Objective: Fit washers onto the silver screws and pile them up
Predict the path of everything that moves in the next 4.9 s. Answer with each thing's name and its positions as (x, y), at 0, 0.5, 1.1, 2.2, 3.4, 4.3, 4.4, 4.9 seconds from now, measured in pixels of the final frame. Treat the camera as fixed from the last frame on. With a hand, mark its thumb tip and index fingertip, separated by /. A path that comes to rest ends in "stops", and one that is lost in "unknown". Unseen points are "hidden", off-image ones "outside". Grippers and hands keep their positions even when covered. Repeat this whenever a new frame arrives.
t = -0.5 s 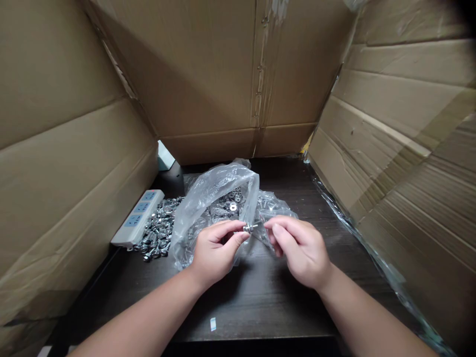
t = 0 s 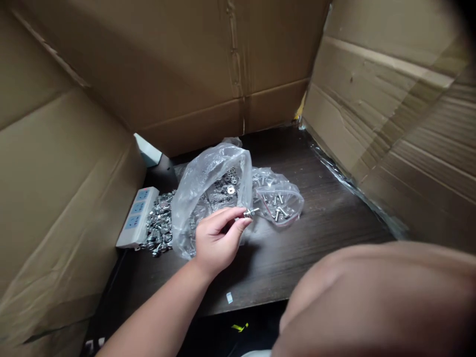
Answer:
silver screw with washer and nut: (250, 212) (247, 212) (248, 215) (251, 217) (253, 222) (253, 221) (253, 222) (249, 215)
left hand: (244, 220)/(245, 215) (242, 216)/(245, 213) (247, 218)/(248, 213) (250, 222)/(252, 216) (253, 227)/(257, 221) (252, 225)/(255, 218) (253, 227)/(258, 220) (247, 221)/(250, 214)

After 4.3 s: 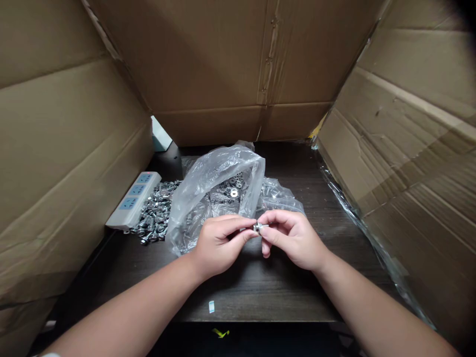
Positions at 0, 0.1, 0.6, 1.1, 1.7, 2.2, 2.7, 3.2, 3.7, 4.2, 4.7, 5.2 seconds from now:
right hand: (260, 229)/(258, 229) (260, 227)/(261, 236) (262, 229)/(258, 219) (258, 226)/(260, 236) (260, 230)/(257, 225) (259, 220)/(264, 243) (257, 230)/(255, 225) (259, 219)/(264, 245) (257, 230)/(255, 226) (259, 224)/(264, 240) (259, 221)/(264, 241) (261, 224)/(265, 246)

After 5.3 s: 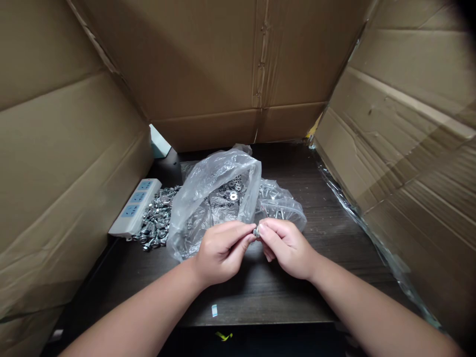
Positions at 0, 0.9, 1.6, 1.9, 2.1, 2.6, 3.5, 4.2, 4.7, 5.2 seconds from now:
silver screw with washer and nut: (256, 232) (124, 205) hidden hidden hidden hidden hidden hidden hidden hidden
silver screw: hidden hidden hidden hidden hidden hidden (241, 247) (216, 250) (218, 248) (213, 234)
left hand: (252, 239)/(265, 230) (126, 214)/(128, 204) (158, 232)/(176, 214) (277, 260)/(260, 213) (283, 258)/(264, 210) (277, 250)/(258, 207) (243, 255)/(250, 254) (217, 260)/(220, 246) (220, 258)/(222, 245) (213, 236)/(221, 229)
right hand: (259, 227)/(264, 248) (272, 220)/(262, 228) (267, 238)/(260, 242) (255, 268)/(257, 275) (255, 261)/(259, 267) (253, 263)/(262, 271) (249, 241)/(247, 242) unknown

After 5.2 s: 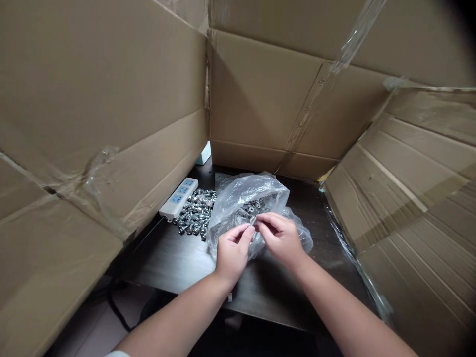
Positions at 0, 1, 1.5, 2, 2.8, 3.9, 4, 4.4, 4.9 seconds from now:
silver screw: (251, 228) (259, 230) (264, 235) (262, 236) (286, 227) (277, 229) stops
silver washer: (254, 221) (256, 232) (261, 235) (258, 236) (283, 228) (273, 228) stops
silver flange nut: hidden hidden hidden hidden (291, 226) (284, 230) stops
left hand: (254, 228)/(256, 227) (262, 234)/(260, 239) (265, 240)/(266, 240) (262, 243)/(265, 241) (286, 229)/(286, 236) (277, 230)/(279, 238) (276, 230)/(278, 235) (275, 235)/(281, 231) (274, 230)/(281, 230)
right hand: (259, 222)/(254, 221) (260, 214)/(258, 217) (243, 205)/(245, 199) unknown

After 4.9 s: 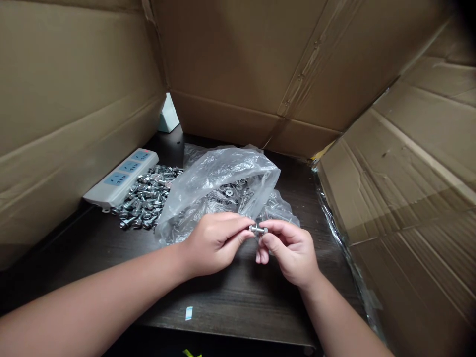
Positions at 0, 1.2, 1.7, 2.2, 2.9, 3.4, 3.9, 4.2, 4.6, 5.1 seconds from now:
right hand: (265, 235)/(259, 231) (266, 228)/(258, 241) (264, 235)/(261, 221) (268, 219)/(259, 245) (262, 237)/(260, 230) (274, 217)/(258, 229) (262, 238)/(259, 234) (269, 218)/(259, 249) (265, 237)/(261, 221) (269, 219)/(260, 248)

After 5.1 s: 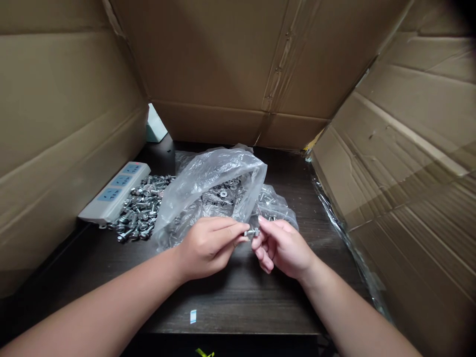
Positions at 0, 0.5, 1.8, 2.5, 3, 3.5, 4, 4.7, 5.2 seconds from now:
right hand: (260, 216)/(254, 245) (254, 236)/(252, 227) (255, 231)/(253, 242) (254, 235)/(251, 225) (255, 234)/(258, 242) (259, 226)/(252, 226) (254, 231)/(255, 246) (255, 235)/(252, 222) (255, 232)/(257, 241)

